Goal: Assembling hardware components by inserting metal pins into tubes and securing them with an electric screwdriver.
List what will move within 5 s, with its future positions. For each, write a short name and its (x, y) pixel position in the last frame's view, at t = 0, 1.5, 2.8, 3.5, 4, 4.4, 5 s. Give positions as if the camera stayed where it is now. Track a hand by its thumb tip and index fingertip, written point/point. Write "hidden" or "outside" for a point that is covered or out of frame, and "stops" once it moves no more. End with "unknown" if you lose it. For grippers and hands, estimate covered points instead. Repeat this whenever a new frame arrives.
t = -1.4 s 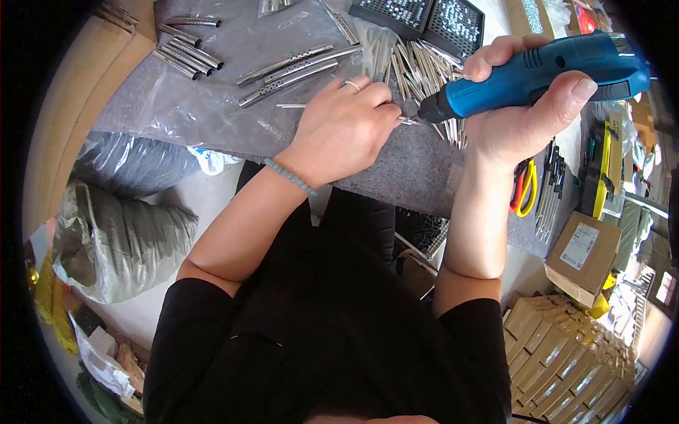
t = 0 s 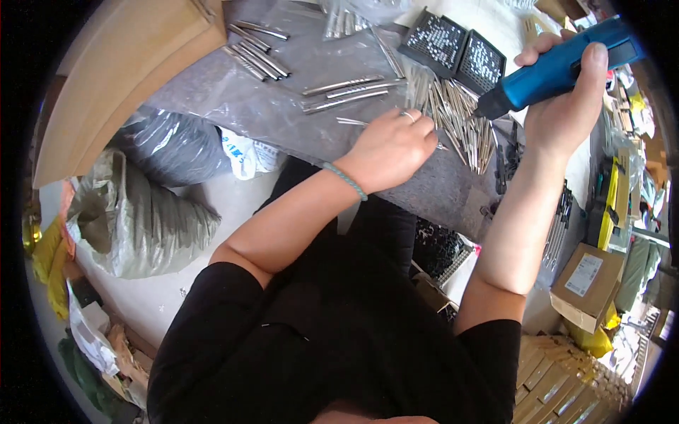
blue electric screwdriver: (557, 69) (583, 64) stops
steel tube assembly with pins: (398, 132) (489, 157) (418, 213) (418, 219) (434, 216) (428, 222) (429, 224)
long black plastic housing: hidden hidden (362, 123) (373, 128) (378, 135) (378, 129) (388, 139)
left hand: (423, 152)/(425, 141) (436, 168)/(444, 162) (372, 154)/(382, 105) (384, 161)/(390, 110) (388, 170)/(398, 118) (392, 162)/(398, 113) (397, 170)/(409, 123)
right hand: (597, 57)/(557, 33) (478, 178)/(484, 170) (412, 222)/(420, 191) (409, 226)/(409, 200) (424, 214)/(423, 209) (421, 219)/(421, 214) (422, 220)/(420, 217)

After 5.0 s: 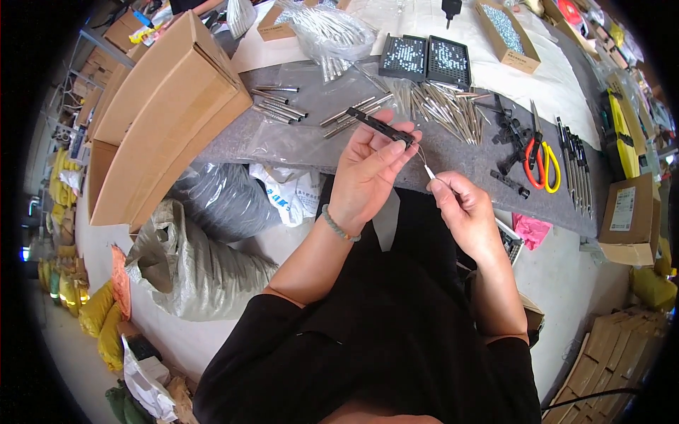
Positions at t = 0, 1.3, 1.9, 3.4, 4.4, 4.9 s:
steel tube assembly with pins: (442, 191) (437, 181) (433, 176) (426, 174) (422, 177) (458, 184)
long black plastic housing: (380, 127) (388, 127) (395, 133) (382, 134) (378, 139) (437, 153)
left hand: (394, 147)/(391, 113) (400, 156)/(399, 123) (404, 155)/(417, 141) (393, 148)/(415, 146) (393, 158)/(412, 149) (408, 178)/(418, 165)
right hand: (434, 188)/(434, 188) (426, 178)/(423, 181) (419, 175)/(421, 167) (414, 171)/(413, 162) (411, 180)/(417, 166) (445, 175)/(452, 167)

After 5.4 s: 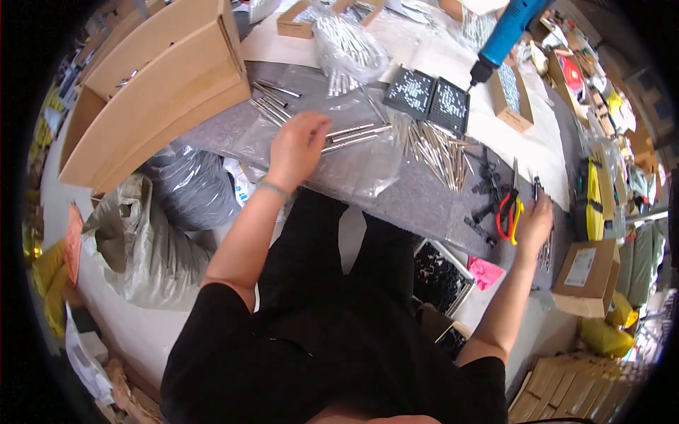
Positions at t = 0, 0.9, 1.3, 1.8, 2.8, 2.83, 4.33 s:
shiny steel tube: (372, 105) (336, 114) (316, 94) (300, 77) (356, 133) (356, 133) (361, 146)
thin silver-white rod: hidden hidden (355, 46) (379, 41) (396, 138) (396, 138) (420, 166)
left hand: (327, 130)/(328, 122) (345, 121)/(330, 130) (325, 106)/(330, 111) (330, 82)/(338, 81) (389, 135)/(401, 135) (389, 134)/(401, 135) (351, 148)/(367, 126)
right hand: (532, 201)/(541, 190) (355, 64)/(363, 58) (355, 55)/(358, 51) (388, 52)/(387, 57) (415, 163)/(416, 159) (415, 163)/(417, 159) (437, 177)/(438, 174)

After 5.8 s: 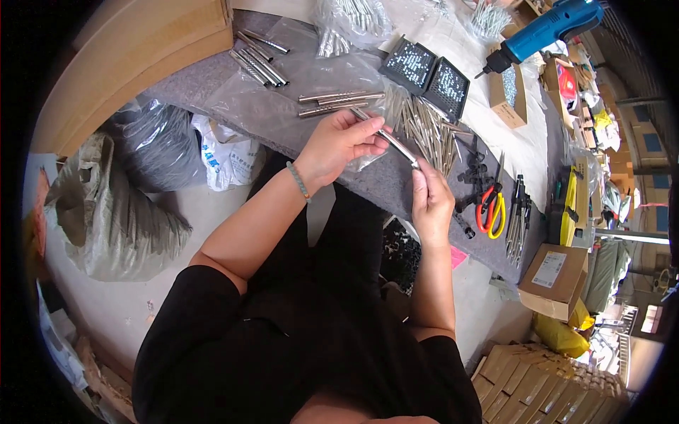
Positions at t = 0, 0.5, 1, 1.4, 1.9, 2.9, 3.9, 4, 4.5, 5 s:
shiny steel tube: (388, 138) (391, 153) (393, 152) (393, 146) (379, 142) (386, 140) (370, 145) stops
thin silver-white rod: (386, 136) (378, 139) (381, 134) (380, 130) (355, 125) (365, 123) (351, 136) stops
slim metal pin: hidden hidden hidden hidden hidden hidden (423, 175) (416, 169) (410, 163) (408, 162)
left hand: (376, 121)/(382, 122) (386, 138)/(391, 139) (362, 107)/(383, 117) (376, 119)/(400, 125) (367, 128)/(376, 131) (395, 173)/(395, 164) (394, 165)/(398, 157) stops
right hand: (414, 174)/(418, 165) (397, 177)/(408, 164) (400, 171)/(408, 160) (402, 170)/(412, 147) (405, 175)/(412, 165) (407, 169)/(414, 162) (421, 180)/(425, 168) (418, 177)/(421, 167) (420, 176)/(424, 164) (404, 168)/(410, 158)

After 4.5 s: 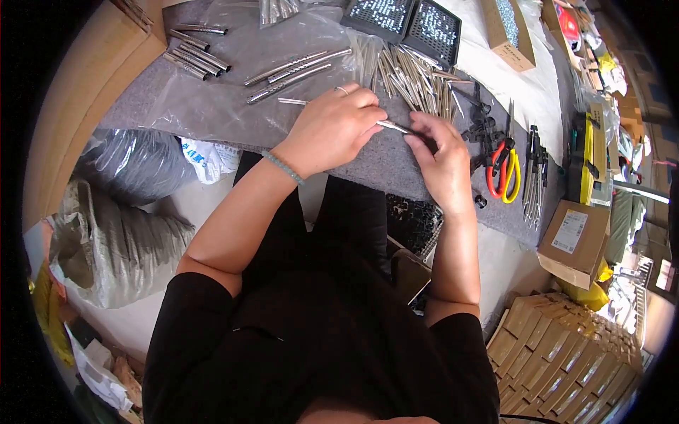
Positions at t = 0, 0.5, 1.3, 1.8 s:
left hand: (378, 132)/(381, 120) (379, 131)/(381, 120) (377, 128)/(380, 119) (368, 134)/(392, 128)
right hand: (414, 140)/(417, 126) (392, 134)/(398, 121) (403, 137)/(408, 122) (512, 10)/(543, 12)

